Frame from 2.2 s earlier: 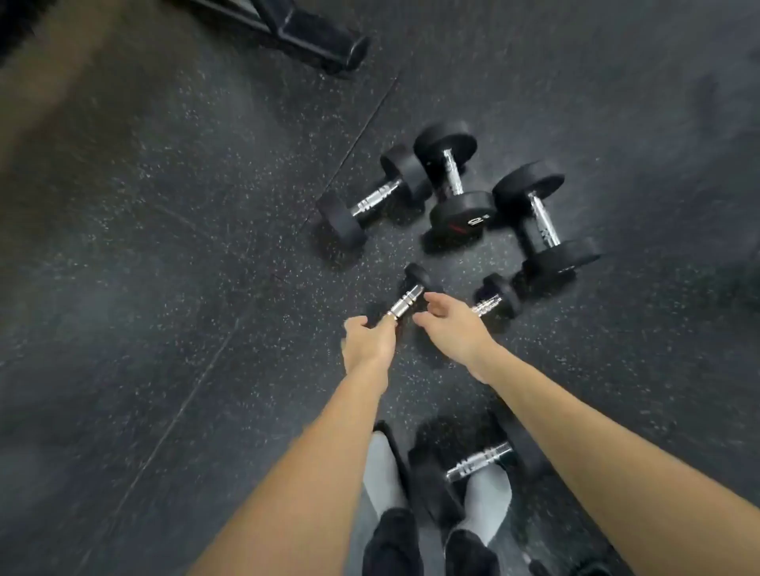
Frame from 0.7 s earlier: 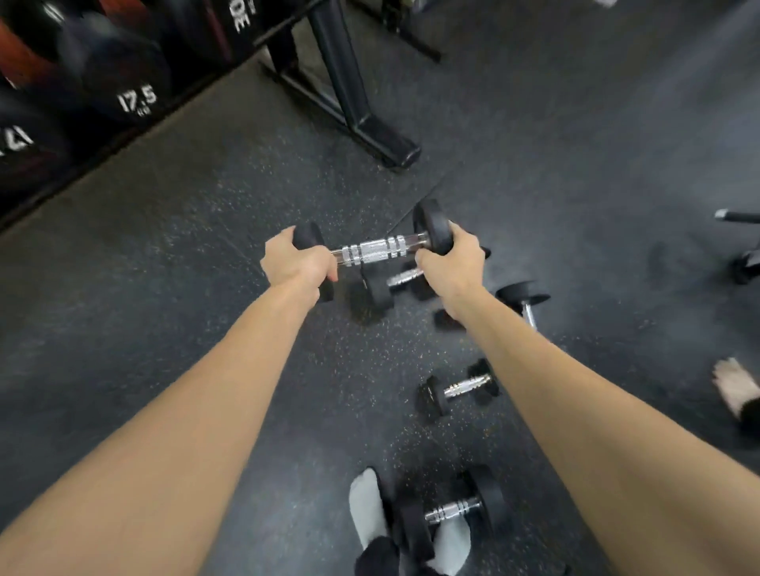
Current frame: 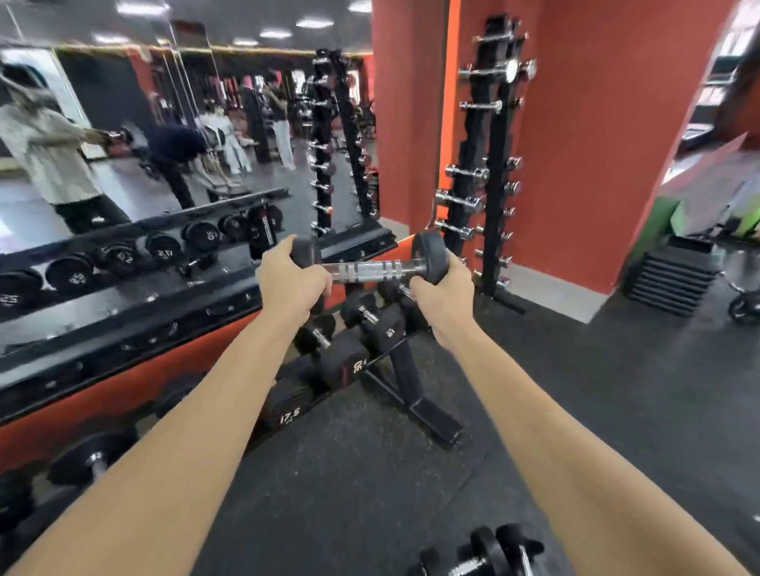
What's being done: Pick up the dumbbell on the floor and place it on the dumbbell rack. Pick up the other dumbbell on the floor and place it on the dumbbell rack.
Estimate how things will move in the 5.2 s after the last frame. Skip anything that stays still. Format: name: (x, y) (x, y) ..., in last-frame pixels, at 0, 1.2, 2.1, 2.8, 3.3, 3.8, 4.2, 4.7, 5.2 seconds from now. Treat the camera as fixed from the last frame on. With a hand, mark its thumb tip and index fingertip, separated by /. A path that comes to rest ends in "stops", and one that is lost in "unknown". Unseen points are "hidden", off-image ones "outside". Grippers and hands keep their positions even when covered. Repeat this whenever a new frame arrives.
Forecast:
small 2.5 kg black dumbbell: (370, 271) (360, 191) (369, 233) stops
left hand: (329, 290)/(318, 242) (334, 183)/(331, 162) (356, 215)/(359, 209) (390, 232)/(395, 232) (458, 297)/(470, 292) (514, 483)/(529, 484) outside outside outside
right hand: (416, 286)/(417, 260) (370, 192)/(387, 177) (377, 224)/(381, 226) (400, 235)/(398, 240) (466, 303)/(472, 307) (545, 520)/(551, 530) outside outside outside

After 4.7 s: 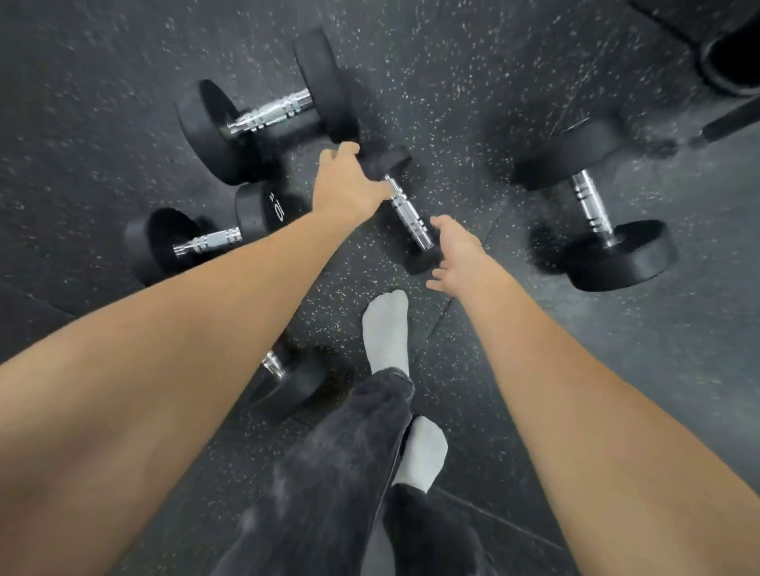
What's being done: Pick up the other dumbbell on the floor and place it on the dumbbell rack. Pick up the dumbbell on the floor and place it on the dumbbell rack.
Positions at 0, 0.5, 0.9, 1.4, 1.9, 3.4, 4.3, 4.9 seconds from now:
small 2.5 kg black dumbbell: (407, 214) (403, 216) (403, 192) hidden hidden hidden hidden hidden
left hand: (390, 185)/(356, 146) (378, 188)/(366, 173) (343, 199)/(310, 160) unknown
right hand: (425, 223)/(431, 242) (415, 257)/(426, 247) (456, 237)/(479, 186) unknown

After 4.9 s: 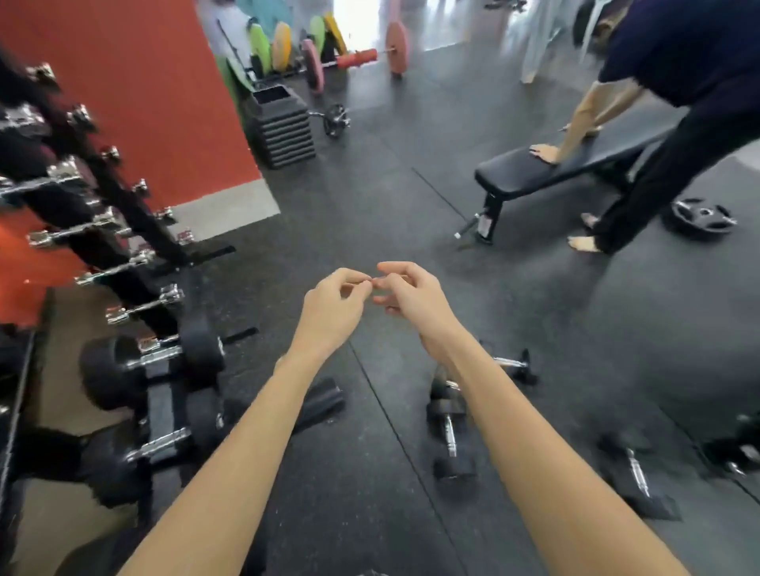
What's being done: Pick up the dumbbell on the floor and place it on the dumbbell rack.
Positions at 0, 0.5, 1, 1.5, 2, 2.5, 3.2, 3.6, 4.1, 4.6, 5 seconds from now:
10 kg black dumbbell: (508, 363) (508, 363) (508, 363) (508, 363) (508, 363) (508, 363) (508, 359) (548, 349) (579, 333) (587, 293) (586, 311)
left hand: (366, 286)/(373, 287) outside outside outside (649, 259)/(649, 253) (566, 323)/(557, 322) (544, 362)/(528, 354) (553, 337)/(546, 340) (571, 310)/(566, 326) (595, 263)/(588, 279) (620, 267)/(613, 289)
right hand: (383, 283)/(375, 271) outside outside outside (672, 254)/(658, 252) (573, 311)/(567, 310) (543, 352)/(538, 359) (554, 326)/(545, 344) (571, 308)/(571, 321) (596, 253)/(579, 270) (630, 261)/(586, 277)

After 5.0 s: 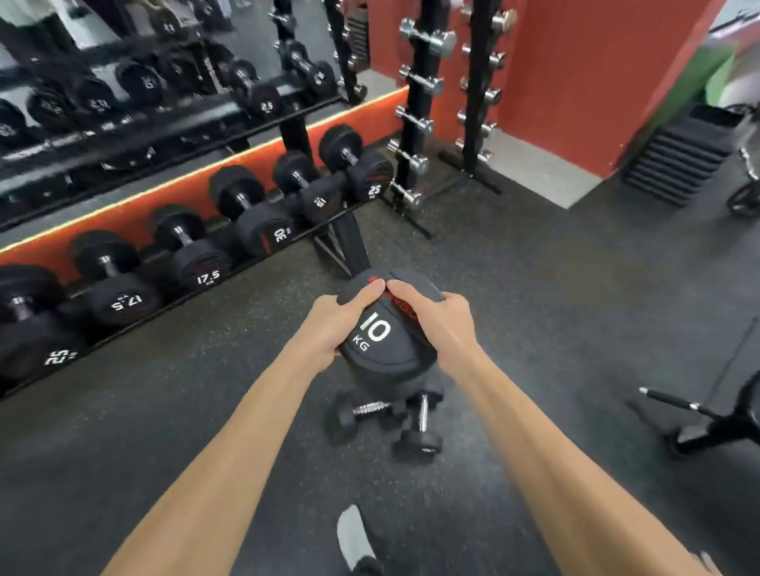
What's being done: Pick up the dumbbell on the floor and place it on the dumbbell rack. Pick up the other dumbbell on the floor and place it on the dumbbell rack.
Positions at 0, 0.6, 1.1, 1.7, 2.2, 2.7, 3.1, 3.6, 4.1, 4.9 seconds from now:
10 kg black dumbbell: (389, 335) (207, 196) (160, 92) (154, 51) (163, 63) (170, 74) (173, 80) (183, 100) stops
left hand: (385, 285)/(379, 307) (167, 114)/(166, 147) (125, 29)/(127, 48) (126, 5)/(126, 17) (139, 15)/(137, 37) (156, 44)/(151, 51) (177, 87)/(157, 71) (190, 112)/(181, 98) (205, 84)/(208, 76) (324, 246)/(347, 247)
right hand: (387, 284)/(404, 301) (151, 102)/(206, 141) (113, 18)/(148, 49) outside/(146, 21) (139, 15)/(157, 33) (152, 34)/(167, 45) (183, 80)/(181, 73) (205, 112)/(197, 101) (210, 88)/(217, 79) (344, 253)/(362, 248)

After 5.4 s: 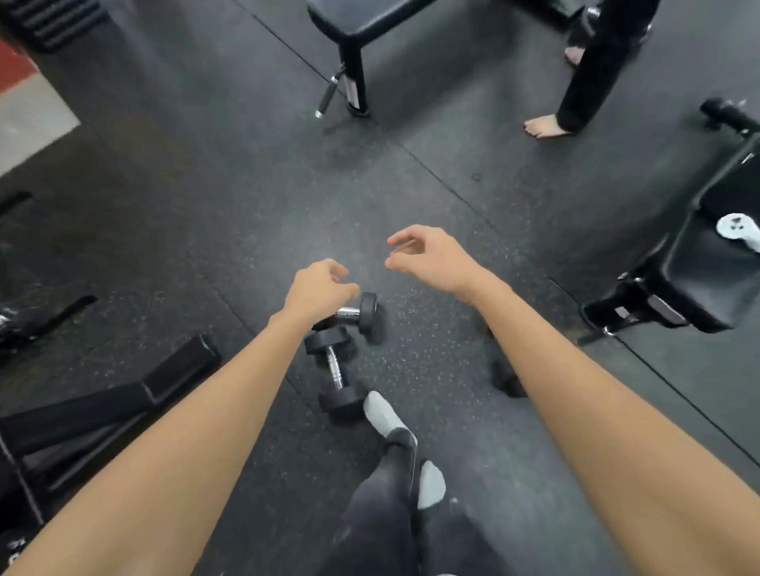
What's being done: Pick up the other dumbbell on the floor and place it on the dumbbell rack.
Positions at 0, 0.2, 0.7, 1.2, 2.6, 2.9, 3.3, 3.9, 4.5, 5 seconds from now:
10 kg black dumbbell: (349, 314) (349, 314) (349, 314) (338, 309) (377, 299) (298, 352) outside hidden hidden hidden
left hand: (358, 290)/(348, 275) (370, 282)/(359, 272) (377, 303)/(357, 299) (372, 315)/(360, 306) (374, 319)/(375, 294) (301, 384)/(284, 343) outside unknown
right hand: (387, 265)/(387, 249) (383, 261)/(382, 252) (384, 291)/(380, 284) (380, 307)/(375, 287) (375, 281)/(380, 288) (257, 308)/(285, 330) outside unknown

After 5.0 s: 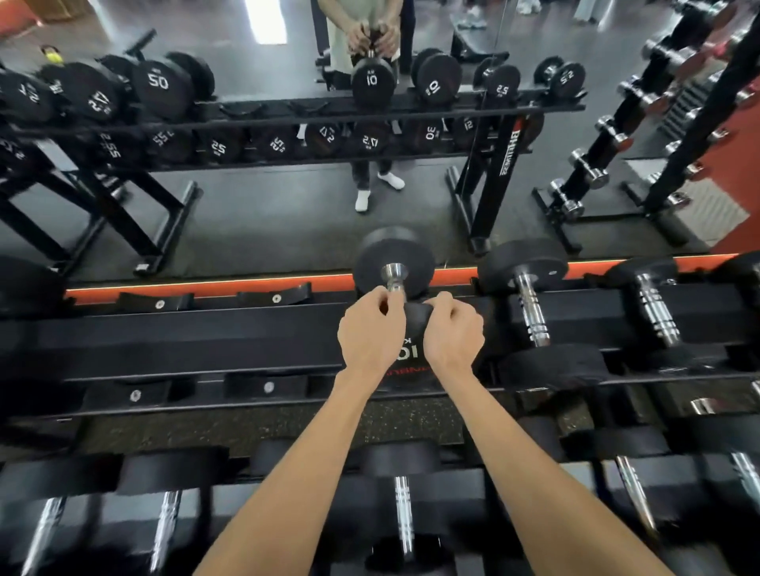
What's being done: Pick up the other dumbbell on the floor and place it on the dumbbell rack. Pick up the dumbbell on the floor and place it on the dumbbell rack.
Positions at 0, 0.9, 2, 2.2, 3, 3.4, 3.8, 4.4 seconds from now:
10 kg black dumbbell: (399, 303) (389, 335) hidden hidden hidden hidden hidden hidden
left hand: (391, 293)/(387, 321) (406, 387)/(393, 357) unknown
right hand: (446, 295)/(417, 308) (423, 376)/(422, 359) unknown

